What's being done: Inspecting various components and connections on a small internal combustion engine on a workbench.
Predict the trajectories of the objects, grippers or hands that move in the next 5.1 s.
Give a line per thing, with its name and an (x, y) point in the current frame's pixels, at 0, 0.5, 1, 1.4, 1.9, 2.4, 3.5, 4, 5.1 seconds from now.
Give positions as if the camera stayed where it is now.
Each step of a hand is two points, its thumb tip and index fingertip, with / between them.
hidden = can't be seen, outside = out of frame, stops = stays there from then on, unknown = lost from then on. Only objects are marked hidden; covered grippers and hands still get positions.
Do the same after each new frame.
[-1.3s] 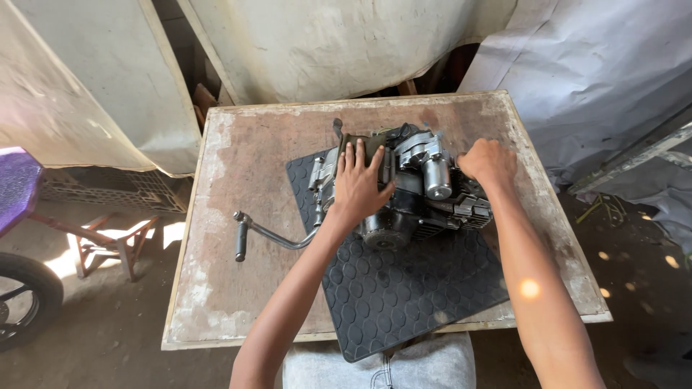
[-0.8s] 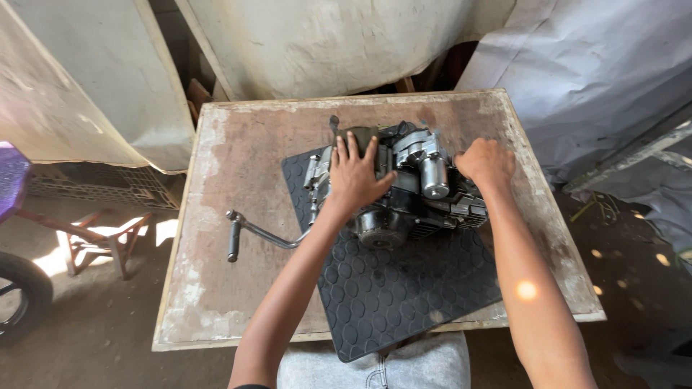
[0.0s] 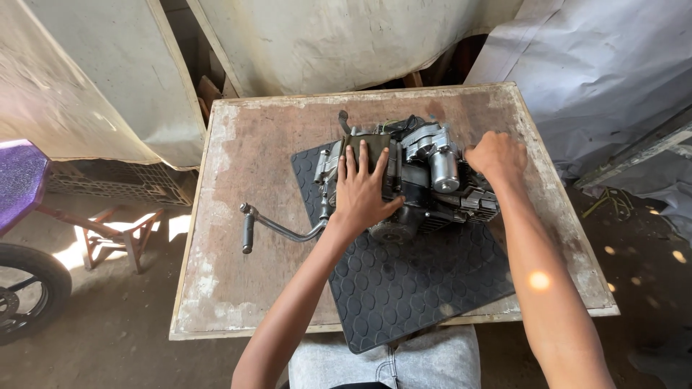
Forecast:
dark olive cloth: (364, 152) (368, 137) (367, 144) (375, 153) (376, 141) (353, 157) (362, 151) (367, 134) (364, 143)
left hand: (401, 201)/(384, 148) (414, 168)/(390, 138) (414, 186)/(391, 146) (410, 201)/(398, 153) (414, 170)/(402, 127) (391, 182)/(361, 141) (392, 182)/(362, 138) (400, 155)/(373, 120) (401, 168)/(370, 129)

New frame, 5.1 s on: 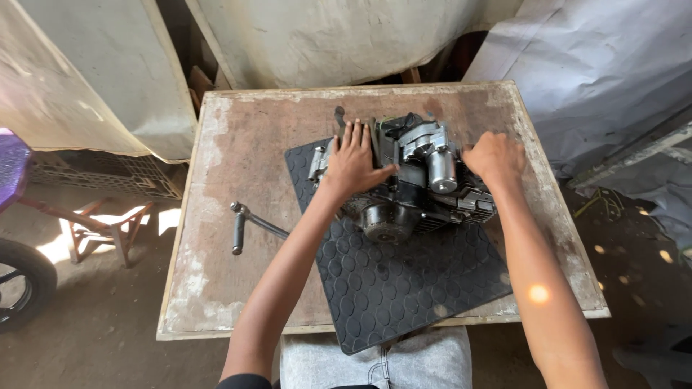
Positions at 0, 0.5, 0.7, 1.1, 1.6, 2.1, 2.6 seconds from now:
dark olive cloth: (359, 140) (359, 136) (354, 143) (345, 152) (359, 131) (346, 149) (351, 140)
left hand: (396, 168)/(365, 126) (388, 157)/(368, 123) (386, 170)/(365, 131) (358, 155)/(359, 136) (383, 136)/(373, 121) (388, 181)/(364, 133) (386, 165)/(362, 123)

